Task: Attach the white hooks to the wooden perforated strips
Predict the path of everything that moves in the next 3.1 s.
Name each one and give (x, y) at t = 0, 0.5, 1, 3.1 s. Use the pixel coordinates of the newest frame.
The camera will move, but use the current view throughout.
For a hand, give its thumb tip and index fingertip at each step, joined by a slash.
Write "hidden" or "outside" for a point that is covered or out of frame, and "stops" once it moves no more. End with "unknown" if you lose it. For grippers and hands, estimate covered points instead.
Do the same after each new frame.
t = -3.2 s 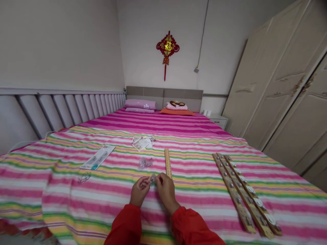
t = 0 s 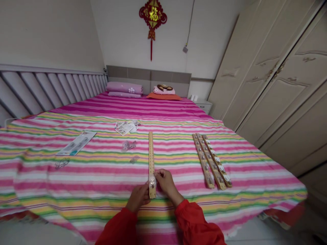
translucent adhesive hook: (153, 182) (152, 183) (152, 183) (156, 188)
right hand: (154, 172)/(154, 176) (155, 174)/(153, 176) (154, 173)/(155, 175) (157, 189)/(154, 188)

